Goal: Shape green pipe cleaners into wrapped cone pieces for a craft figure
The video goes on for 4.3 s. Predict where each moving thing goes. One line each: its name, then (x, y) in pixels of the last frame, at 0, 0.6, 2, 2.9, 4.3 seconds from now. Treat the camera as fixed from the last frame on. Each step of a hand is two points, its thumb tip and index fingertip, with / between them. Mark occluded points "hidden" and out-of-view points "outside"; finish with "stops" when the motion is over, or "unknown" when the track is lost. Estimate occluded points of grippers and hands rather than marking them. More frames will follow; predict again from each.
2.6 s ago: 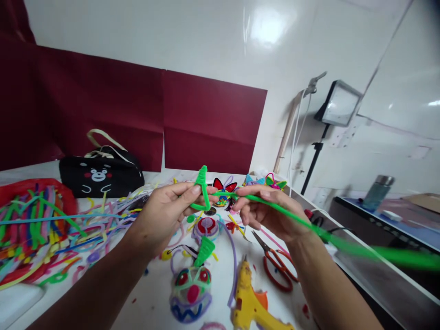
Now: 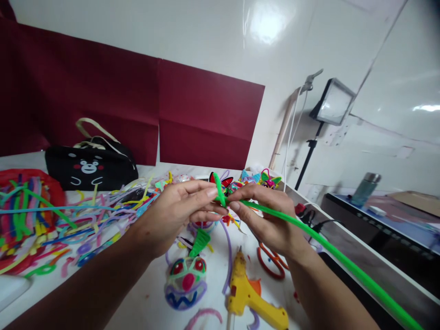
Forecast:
green pipe cleaner cone: (219, 189) (230, 191) (225, 177) (222, 175) (225, 177)
long green pipe cleaner: (302, 226) (296, 238) (311, 211) (317, 210) (285, 235)
right hand: (232, 205)/(230, 204) (238, 207)/(229, 205) (233, 190)/(237, 190) (239, 186)/(243, 188) (228, 200)/(225, 193)

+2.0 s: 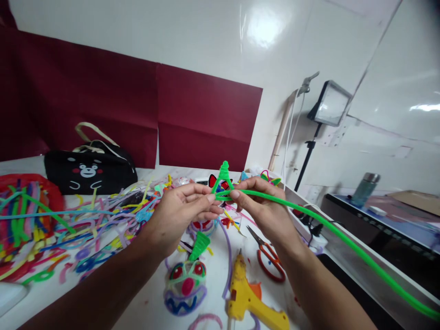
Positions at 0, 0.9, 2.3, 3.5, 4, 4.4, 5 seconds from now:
long green pipe cleaner: (309, 214) (314, 213) (284, 238) (290, 237) (290, 240) (301, 229) (315, 218)
left hand: (219, 197)/(212, 195) (217, 197)/(215, 195) (215, 195)/(217, 198) (212, 192)/(216, 196) (219, 197)/(217, 204) (215, 191)/(212, 197) (214, 192)/(212, 197)
right hand: (231, 193)/(235, 193) (237, 189)/(242, 191) (226, 203)/(223, 197) (227, 200)/(221, 197) (225, 202)/(219, 198) (228, 193)/(232, 188) (235, 190)/(235, 195)

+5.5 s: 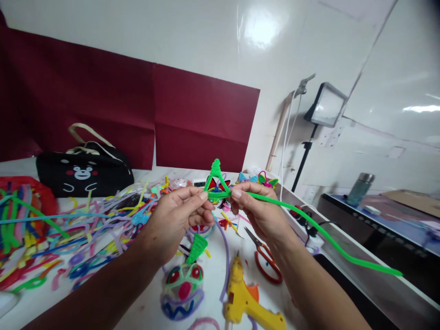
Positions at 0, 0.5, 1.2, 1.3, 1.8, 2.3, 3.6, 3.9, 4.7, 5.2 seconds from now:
green pipe cleaner cone: (217, 179) (216, 179) (217, 179) (217, 179) (218, 179) (227, 191) (219, 180) stops
long green pipe cleaner: (308, 218) (313, 215) (312, 207) (302, 199) (282, 192) (267, 191) (217, 194) (216, 195) (216, 194) (166, 191)
left hand: (212, 197)/(209, 203) (211, 196)/(209, 202) (211, 195)/(210, 202) (210, 195)/(210, 202) (212, 194)/(210, 202) (220, 202)/(215, 209) (208, 196)/(208, 195) stops
right hand: (233, 192)/(233, 194) (233, 190)/(233, 195) (231, 191)/(231, 198) (231, 190)/(232, 198) (233, 191)/(232, 199) (239, 206)/(235, 213) (227, 195)/(224, 190) (227, 196)/(224, 191) (225, 195)/(222, 192) (226, 195)/(227, 191)

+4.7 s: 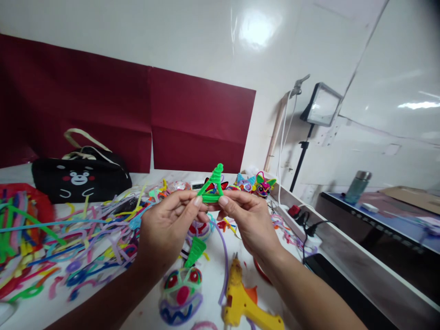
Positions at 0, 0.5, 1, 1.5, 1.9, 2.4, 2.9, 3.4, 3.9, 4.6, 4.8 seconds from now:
green pipe cleaner cone: (214, 184) (213, 184) (213, 183) (213, 183) (214, 185) (217, 188) (212, 188) (212, 188) (221, 193) (226, 193) (226, 193)
long green pipe cleaner: (211, 199) (161, 198) (185, 191) (172, 185) (157, 186) (163, 182) (156, 186) (160, 187) (151, 189) (144, 199) (134, 195)
left hand: (201, 201)/(204, 199) (202, 200)/(204, 202) (207, 200)/(206, 208) (205, 197)/(203, 202) (203, 198)/(201, 203) (207, 201)/(204, 208) (200, 198)/(198, 203) (202, 199)/(196, 203) (211, 206)/(209, 209) (210, 211)/(215, 216) (208, 207)/(215, 210)
right hand: (220, 200)/(217, 196) (222, 200)/(222, 196) (224, 201)/(224, 196) (223, 201)/(221, 196) (220, 201)/(218, 200) (215, 204)/(218, 210) (221, 201)/(220, 203) (220, 203)/(221, 203) (212, 206)/(216, 212) (215, 202)/(222, 213) (215, 203)/(221, 213)

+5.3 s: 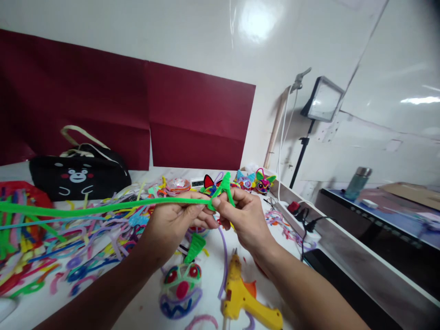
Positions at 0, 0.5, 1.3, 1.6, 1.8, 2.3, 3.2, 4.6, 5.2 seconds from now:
green pipe cleaner cone: (223, 189) (222, 190) (223, 189) (223, 191) (222, 190) (219, 190) (209, 185) (204, 188) (206, 189)
long green pipe cleaner: (117, 207) (121, 232) (142, 258) (223, 249) (228, 249) (280, 245) (262, 200) (260, 204) (252, 202)
left hand: (209, 204)/(213, 207) (210, 206)/(214, 206) (213, 202)/(211, 204) (214, 202)/(212, 206) (212, 203)/(212, 208) (211, 201)/(210, 210) (202, 193)/(200, 200) (214, 204)/(214, 209) (215, 203)/(213, 213)
right hand: (213, 199)/(220, 210) (212, 202)/(218, 209) (212, 199)/(219, 207) (211, 203)/(218, 208) (211, 202)/(218, 208) (209, 202)/(217, 209) (221, 192)/(219, 197) (216, 201)/(218, 204) (219, 204)/(219, 206)

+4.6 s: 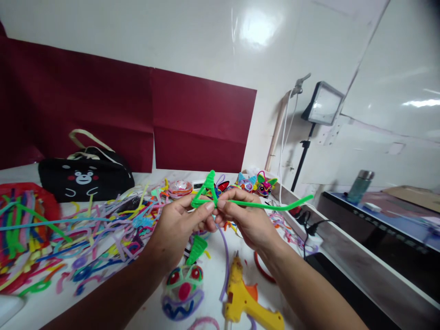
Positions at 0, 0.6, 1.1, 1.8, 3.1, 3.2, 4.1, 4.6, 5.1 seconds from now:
long green pipe cleaner: (261, 206) (253, 204) (245, 201) (222, 187) (192, 172) (194, 174) (187, 170) (183, 174) (177, 178)
left hand: (216, 206)/(216, 210) (217, 205)/(216, 214) (210, 203)/(210, 213) (209, 207)/(210, 208) (213, 209)/(212, 219) (212, 209)/(211, 221) (207, 202)/(205, 202) (208, 203)/(203, 203) (208, 201)/(206, 200)
right hand: (218, 203)/(220, 205) (221, 206)/(221, 208) (222, 201)/(218, 217) (218, 210)/(216, 203) (218, 212)/(212, 212) (217, 212)/(212, 213) (217, 210)/(216, 209) (216, 207)/(216, 208) (219, 203)/(218, 212)

